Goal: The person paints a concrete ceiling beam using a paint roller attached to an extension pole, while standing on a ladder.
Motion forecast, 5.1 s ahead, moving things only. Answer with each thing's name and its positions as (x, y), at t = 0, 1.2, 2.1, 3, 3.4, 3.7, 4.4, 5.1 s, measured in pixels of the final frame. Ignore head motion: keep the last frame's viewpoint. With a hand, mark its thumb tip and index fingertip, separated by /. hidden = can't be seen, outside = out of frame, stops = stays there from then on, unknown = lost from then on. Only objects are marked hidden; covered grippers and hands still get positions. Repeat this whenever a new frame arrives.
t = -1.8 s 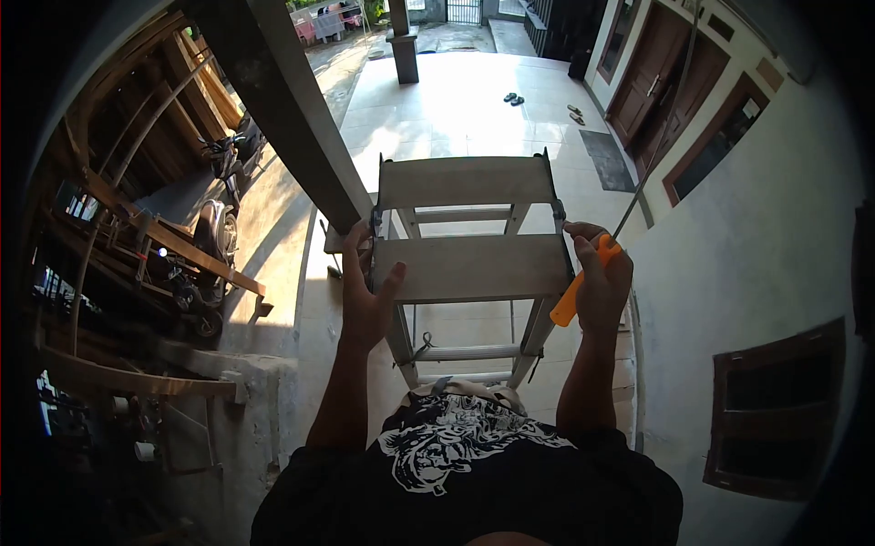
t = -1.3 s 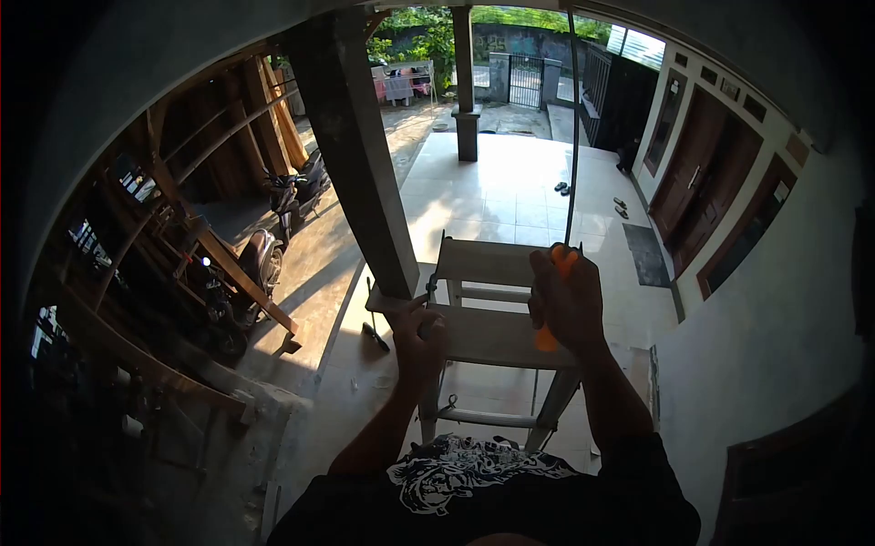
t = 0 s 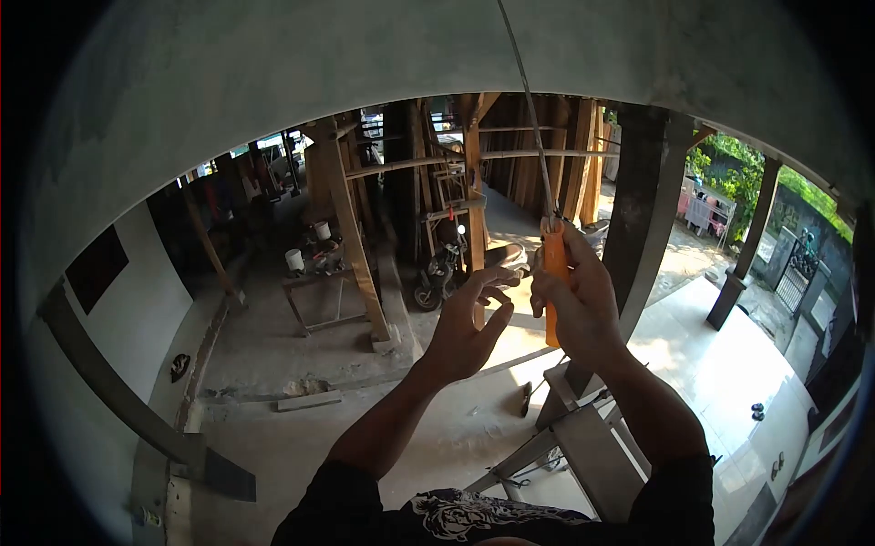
long paint roller with orange handle: (552, 229) (431, 31) (427, 14) outside (435, 19) (438, 96) (446, 94) (450, 201)
left hand: (511, 306)/(508, 270) (384, 131)/(379, 81) (354, 84)/(349, 36) (370, 90)/(368, 43) (390, 97)/(388, 52) (384, 107)/(381, 64) (401, 140)/(398, 98) (415, 168)/(412, 123)
right hand: (537, 274)/(540, 234) (422, 41)/(433, 30) (422, 23)/(434, 20) (421, 11)/(433, 9) (428, 35)/(445, 37) (430, 102)/(445, 98) (440, 121)/(453, 109) (448, 207)/(454, 188)

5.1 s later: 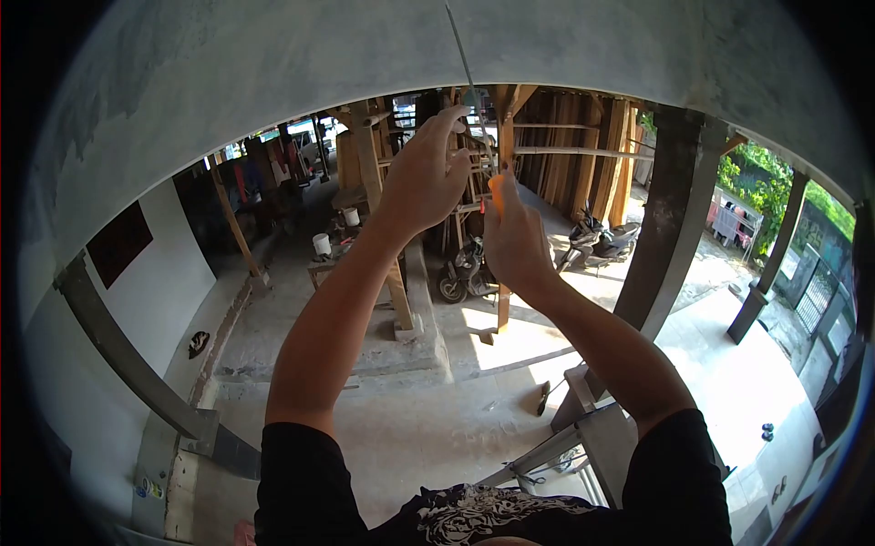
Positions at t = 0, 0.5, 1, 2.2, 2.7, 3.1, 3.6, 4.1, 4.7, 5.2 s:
long paint roller with orange handle: (496, 186) (493, 187) (480, 110) (510, 64) (538, 121) (540, 65) (545, 112) (565, 119) (549, 61) (551, 43)
left hand: (464, 150)/(462, 106) (456, 147)/(456, 104) (445, 128)/(436, 87) (484, 119)/(483, 81) (475, 150)/(478, 112) (467, 140)/(468, 105) (486, 146)/(487, 109) (496, 126)/(501, 88) (468, 112)/(477, 71) (468, 88)/(485, 42)
right hand: (493, 191)/(500, 173) (485, 197)/(500, 169) (471, 121)/(485, 107) (500, 79)/(506, 80) (532, 135)/(534, 126) (531, 81)/(534, 77) (541, 114)/(542, 107) (562, 120)/(565, 108) (541, 62)/(553, 70) (547, 50)/(564, 37)

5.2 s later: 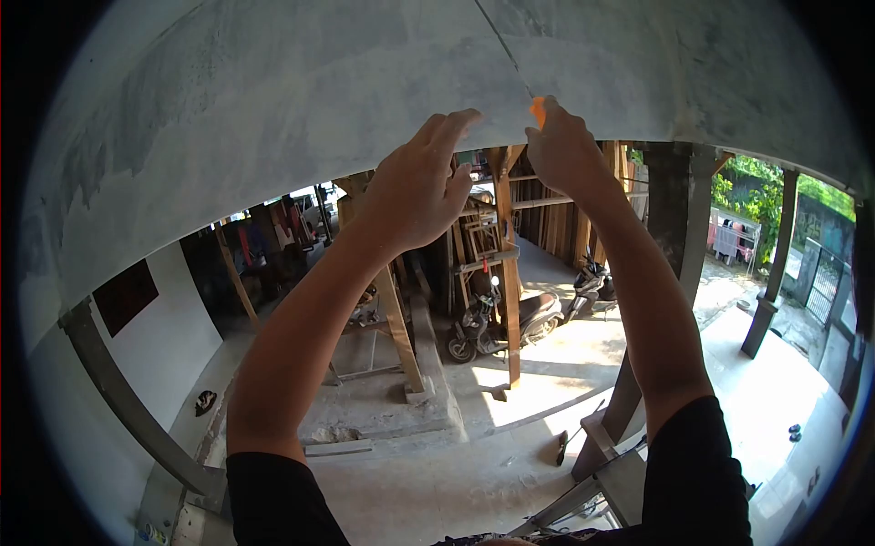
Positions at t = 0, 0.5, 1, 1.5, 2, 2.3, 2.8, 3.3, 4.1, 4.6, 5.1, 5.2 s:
long paint roller with orange handle: (537, 106) (545, 71) (526, 50) (504, 12) (500, 21) (507, 102) (584, 185) (567, 216) (575, 214) (590, 191) (578, 174) (585, 188)
left hand: (461, 168)/(474, 118) (461, 160)/(472, 113) (465, 156)/(474, 113) (440, 166)/(448, 125) (422, 172)/(431, 131) (414, 189)/(424, 150) (467, 210)/(473, 170) (573, 212)/(580, 229) (574, 204)/(590, 232) (586, 185)/(604, 224) (576, 175)/(595, 206) (580, 190)/(599, 222)
right hand: (535, 115)/(549, 98) (548, 87)/(552, 76) (529, 72)/(533, 61) (510, 39)/(517, 34) (499, 48)/(501, 35) (509, 126)/(511, 106) (591, 191)/(569, 188) (569, 232)/(559, 215) (599, 237)/(598, 224) (609, 234)/(598, 223) (607, 232)/(612, 217) (615, 228)/(621, 213)

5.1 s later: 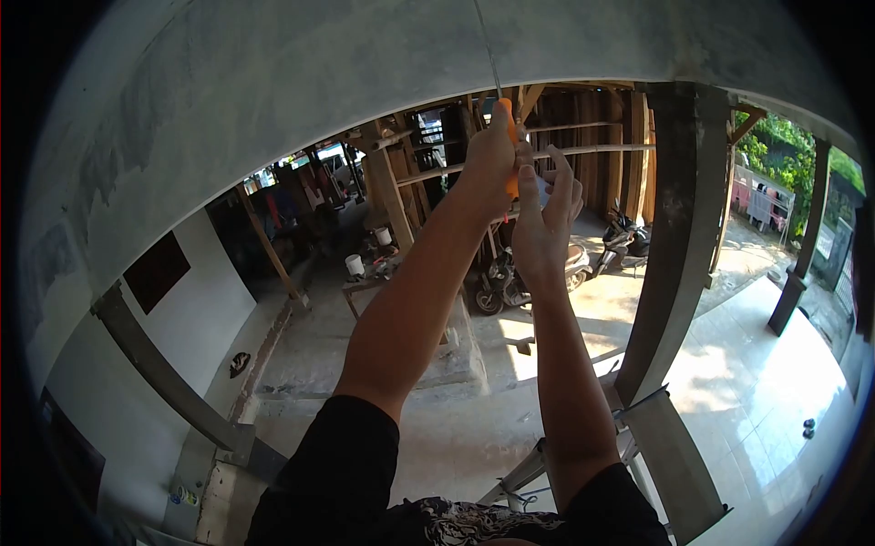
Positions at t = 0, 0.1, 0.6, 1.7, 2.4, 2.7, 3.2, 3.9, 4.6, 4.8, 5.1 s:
long paint roller with orange handle: (505, 109) (515, 123) (521, 206) (469, 54) (490, 42) (478, 21) (500, 150) (515, 44) outside (501, 27) (469, 29)
left hand: (500, 110)/(531, 142) (509, 126)/(536, 159) (514, 189)/(536, 228) (467, 43)/(481, 74) (487, 33)/(512, 67) (471, 13)/(493, 46) (496, 136)/(512, 174) (490, 94)/(500, 101) (444, 92)/(442, 64) (436, 96)/(431, 57) (432, 93)/(428, 44)
right hand: (533, 169)/(552, 153) (542, 164)/(565, 149) (581, 157)/(587, 152) (569, 162)/(568, 159) (569, 169)/(566, 168) (565, 168)/(564, 170) (540, 178)/(547, 169) (511, 57)/(529, 29) (489, 15)/outside (505, 65)/(519, 22) (468, 65)/(490, 18)

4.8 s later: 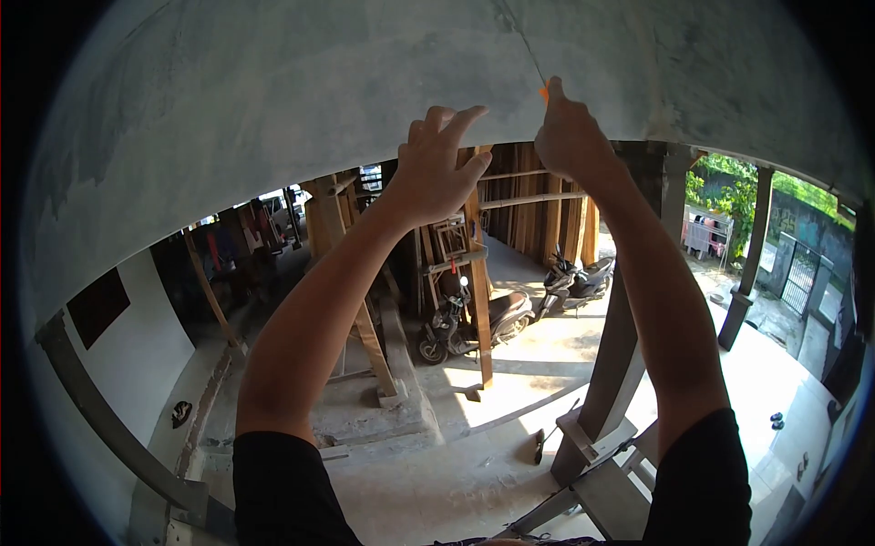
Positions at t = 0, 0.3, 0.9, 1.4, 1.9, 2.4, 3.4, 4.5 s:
long paint roller with orange handle: (545, 93) (521, 90) (515, 158) (509, 89) (502, 20) (506, 17) (469, 159) (404, 53)
left hand: (485, 156)/(479, 112) (482, 153)/(483, 99) (455, 163)/(460, 108) (436, 174)/(441, 123) (430, 168)/(437, 121) (397, 172)/(403, 130) (374, 194)/(381, 148) (351, 196)/(354, 158)
right hand: (546, 133)/(560, 90) (518, 128)/(540, 83) (509, 196)/(532, 143) (510, 132)/(523, 85) (501, 53)/(517, 29) (508, 50)/(524, 24) (475, 208)/(489, 141) (409, 101)/(425, 52)

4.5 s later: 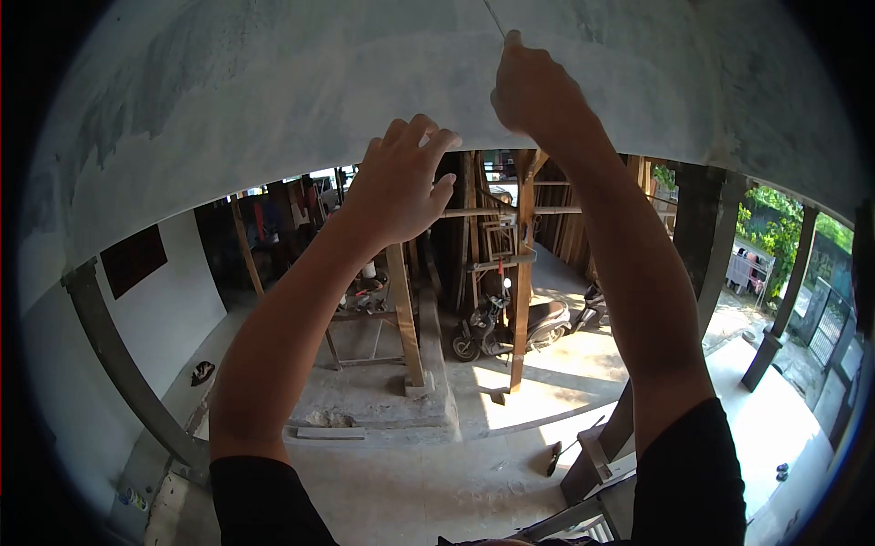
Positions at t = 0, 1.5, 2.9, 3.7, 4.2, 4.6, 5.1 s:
long paint roller with orange handle: (507, 48) (509, 142) (514, 272) (525, 189) (528, 157) (534, 217) (514, 158)
left hand: (443, 178)/(450, 142) (431, 166)/(440, 116) (490, 282)/(521, 241) (510, 242)/(519, 170) (496, 247)/(516, 185) (461, 245)/(470, 184) (447, 229)/(459, 173)
right hand: (510, 95)/(525, 50) (501, 186)/(524, 123) (509, 316)/(530, 257) (517, 245)/(547, 184) (522, 202)/(546, 152) (527, 236)/(551, 196) (508, 202)/(534, 145)

